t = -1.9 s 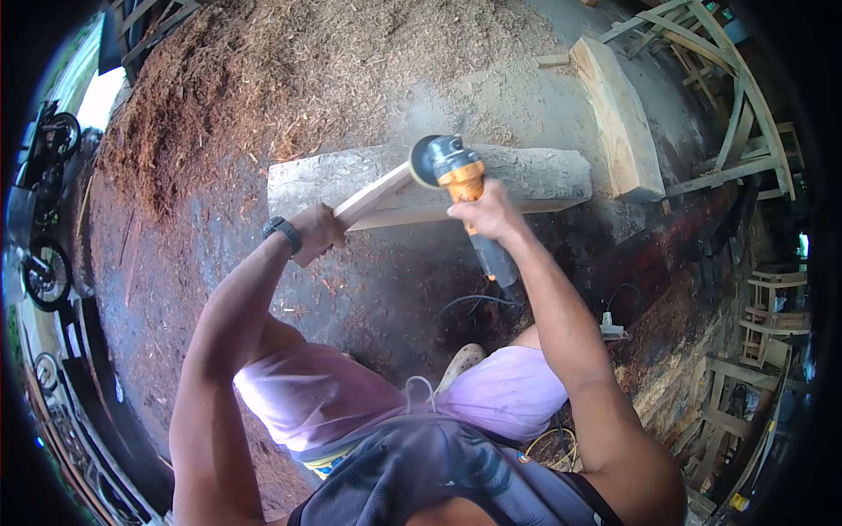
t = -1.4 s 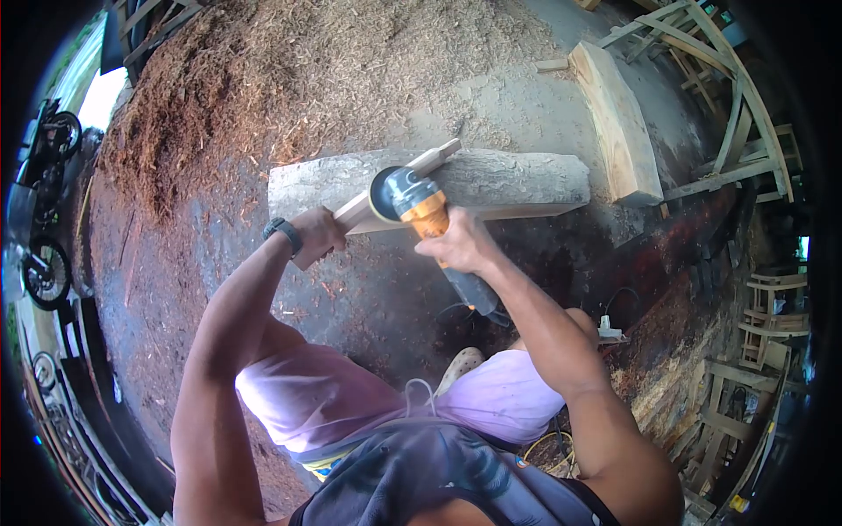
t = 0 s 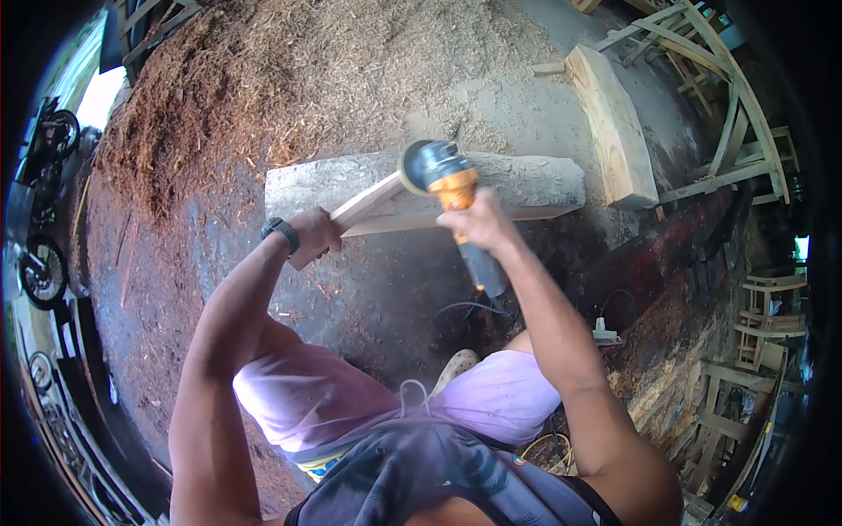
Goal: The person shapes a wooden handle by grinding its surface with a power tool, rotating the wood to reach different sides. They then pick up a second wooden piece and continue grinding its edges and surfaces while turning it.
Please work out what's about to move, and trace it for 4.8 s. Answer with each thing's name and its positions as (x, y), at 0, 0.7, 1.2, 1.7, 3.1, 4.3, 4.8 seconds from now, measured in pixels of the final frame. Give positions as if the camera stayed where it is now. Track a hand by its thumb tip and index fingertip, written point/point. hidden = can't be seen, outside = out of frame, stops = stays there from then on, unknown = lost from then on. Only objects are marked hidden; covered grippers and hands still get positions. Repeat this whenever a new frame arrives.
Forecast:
orange and black angle grinder: (455, 197) (484, 187) (427, 225) (475, 189) (451, 207) (433, 216) (479, 196)
right hand: (443, 214)/(451, 204) (467, 203)/(476, 197) (418, 244)/(430, 223) (459, 203)/(466, 196) (439, 222)/(449, 209) (423, 233)/(433, 216) (465, 211)/(474, 201)

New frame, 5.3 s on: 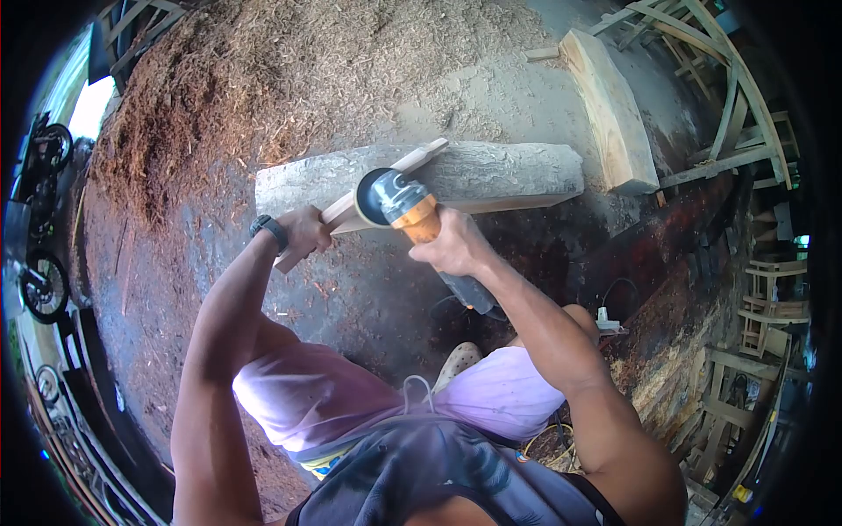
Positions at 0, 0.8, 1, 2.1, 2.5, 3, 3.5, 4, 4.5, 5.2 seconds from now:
orange and black angle grinder: (422, 227) (424, 221) (470, 188) (441, 208) (456, 202) (415, 222) (503, 174) (522, 173) (505, 183) (468, 181)
narrow wooden stick: (353, 201) (353, 199) (355, 199) (359, 197) (361, 196) (352, 204) (366, 193) (359, 195) (375, 214) (341, 210)
left hand: (323, 242)/(321, 240) (327, 245)/(324, 244) (328, 244)/(327, 245) (329, 240)/(324, 231) (328, 240)/(325, 229) (328, 239)/(324, 229) (321, 227)/(316, 210) (340, 236)/(341, 222) (387, 246)/(376, 236) (314, 257)/(308, 245)
right hand: (416, 242)/(423, 216) (417, 241)/(427, 214) (455, 204)/(464, 191) (430, 228)/(437, 208) (446, 218)/(454, 202) (413, 238)/(421, 216) (483, 184)/(488, 182) (508, 158)/(506, 157) (491, 174)/(491, 170) (448, 194)/(458, 191)

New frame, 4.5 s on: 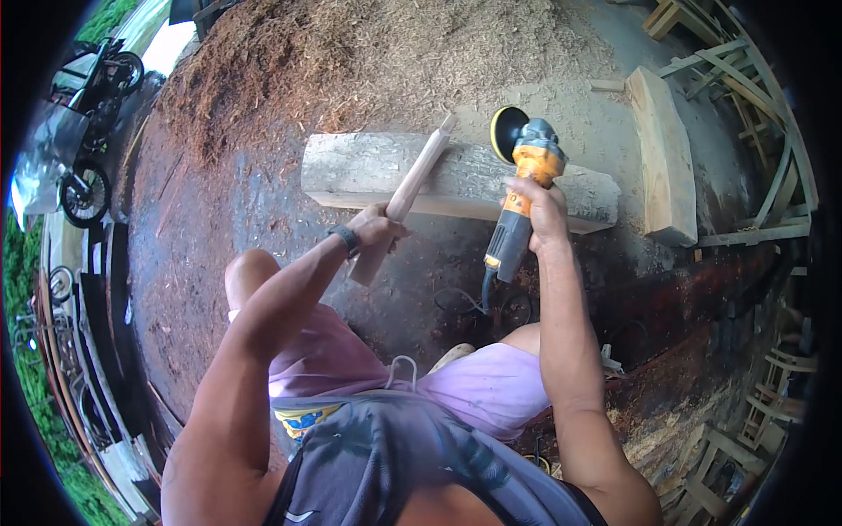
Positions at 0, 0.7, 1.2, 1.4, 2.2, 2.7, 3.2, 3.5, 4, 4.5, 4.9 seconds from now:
orange and black angle grinder: (526, 187) (497, 181) (490, 172) (484, 170) (436, 185) (485, 178) (439, 193) (484, 179) (440, 196) (449, 192) (469, 194)
narrow wooden stick: (405, 195) (377, 184) (377, 179) stops
left hand: (409, 226)/(402, 215) (341, 220)/(339, 209) (333, 210)/(335, 208) stops
right hand: (512, 174)/(517, 173) (475, 188)/(486, 190) (470, 178)/(480, 178) (464, 178)/(474, 178) (417, 197)/(434, 192) (462, 190)/(474, 188) (422, 207)/(441, 200) (462, 191)/(473, 187) (422, 211)/(439, 202) (434, 207)/(447, 202) (453, 205)/(466, 197)

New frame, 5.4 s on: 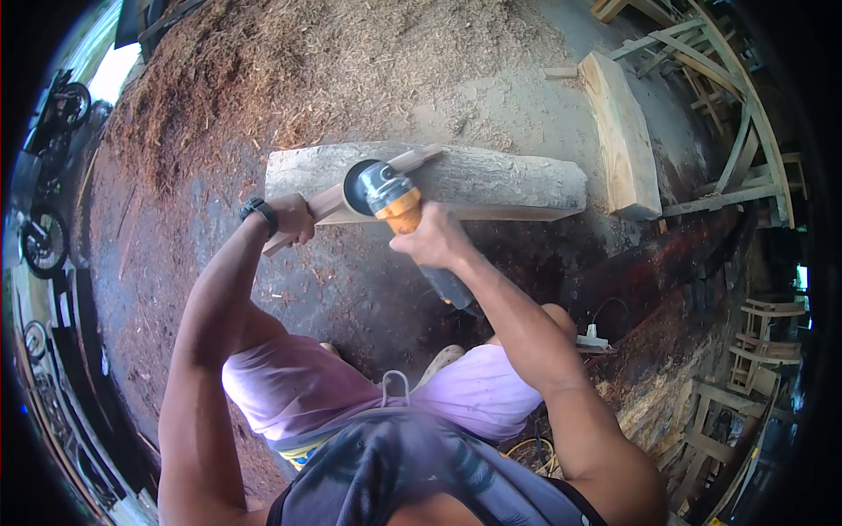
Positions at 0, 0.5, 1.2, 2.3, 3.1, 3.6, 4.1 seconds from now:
orange and black angle grinder: (404, 218) (468, 191) (456, 201) (460, 194) (451, 197) (438, 208) (407, 219)
right hand: (397, 234)/(408, 218) (453, 204)/(462, 195) (442, 213)/(452, 200) (445, 206)/(452, 199) (438, 209)/(447, 197) (426, 221)/(436, 206) (401, 234)/(409, 210)

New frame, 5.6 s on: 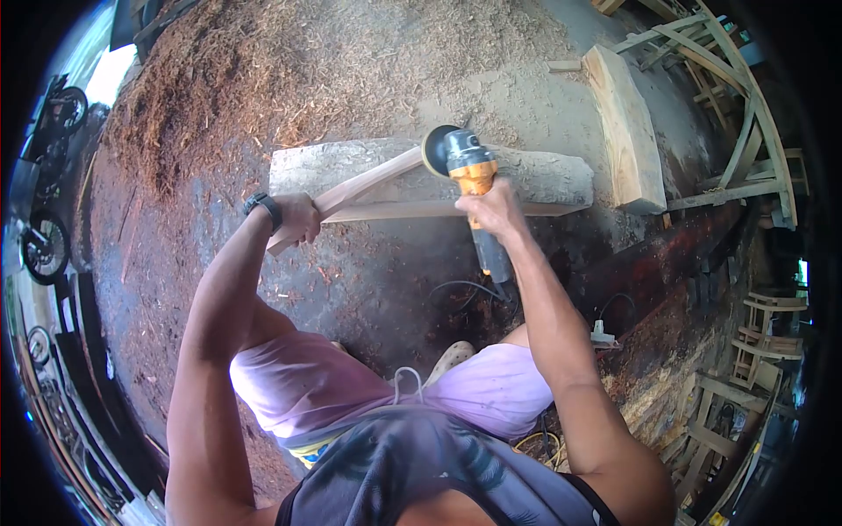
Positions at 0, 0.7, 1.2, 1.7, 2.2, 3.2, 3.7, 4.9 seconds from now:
orange and black angle grinder: (476, 185) (478, 189) (422, 216) (482, 185) (439, 214) (443, 200) (460, 188) (468, 194)
narrow wooden stick: (353, 188) (353, 189) (352, 190) (359, 179) (360, 191) (363, 187) (364, 186) (371, 187)
left hand: (311, 234)/(310, 232) (312, 236)/(310, 234) (312, 236)/(311, 233) (325, 221)/(335, 202) (339, 225)/(335, 223) (330, 230)/(324, 228) (332, 229)/(326, 229) (334, 226)/(331, 217)
right hand: (462, 200)/(471, 192) (463, 200)/(473, 185) (416, 230)/(427, 207) (466, 197)/(474, 184) (430, 228)/(440, 204) (433, 214)/(441, 193) (448, 200)/(459, 185) (453, 207)/(463, 197)

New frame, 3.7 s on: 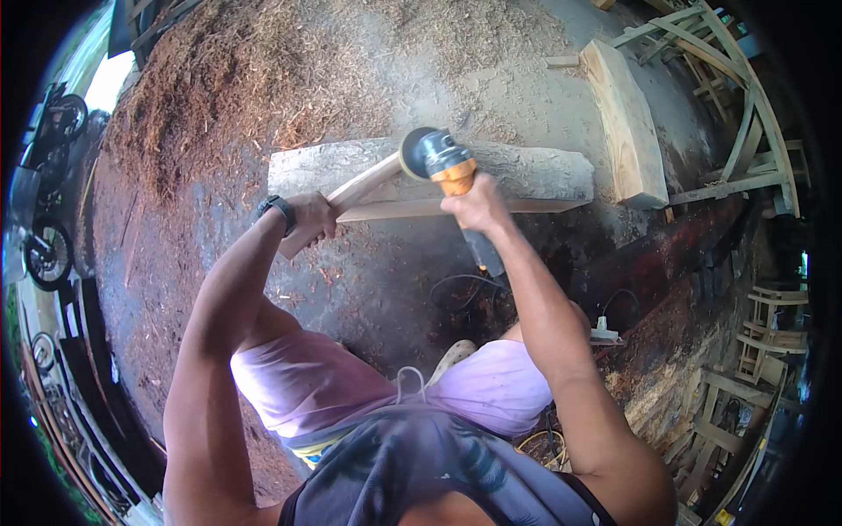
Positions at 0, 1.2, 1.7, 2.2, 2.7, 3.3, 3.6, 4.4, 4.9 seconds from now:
orange and black angle grinder: (458, 185) (465, 191) (454, 201) (418, 213) (483, 181) (462, 192) (463, 189) (467, 195) (419, 222)
left hand: (331, 230)/(325, 229) (332, 226)/(330, 218) (328, 220)/(327, 215) (329, 215)/(327, 214) (328, 207)/(325, 209) (330, 212)/(328, 210) (330, 212)/(329, 213) (330, 209)/(325, 201) (329, 231)/(332, 215)
right hand: (445, 197)/(456, 183) (451, 205)/(461, 194) (444, 214)/(456, 199) (414, 232)/(427, 211) (468, 194)/(477, 183) (451, 206)/(460, 197) (449, 206)/(460, 196) (455, 209)/(465, 196) (416, 236)/(425, 212)

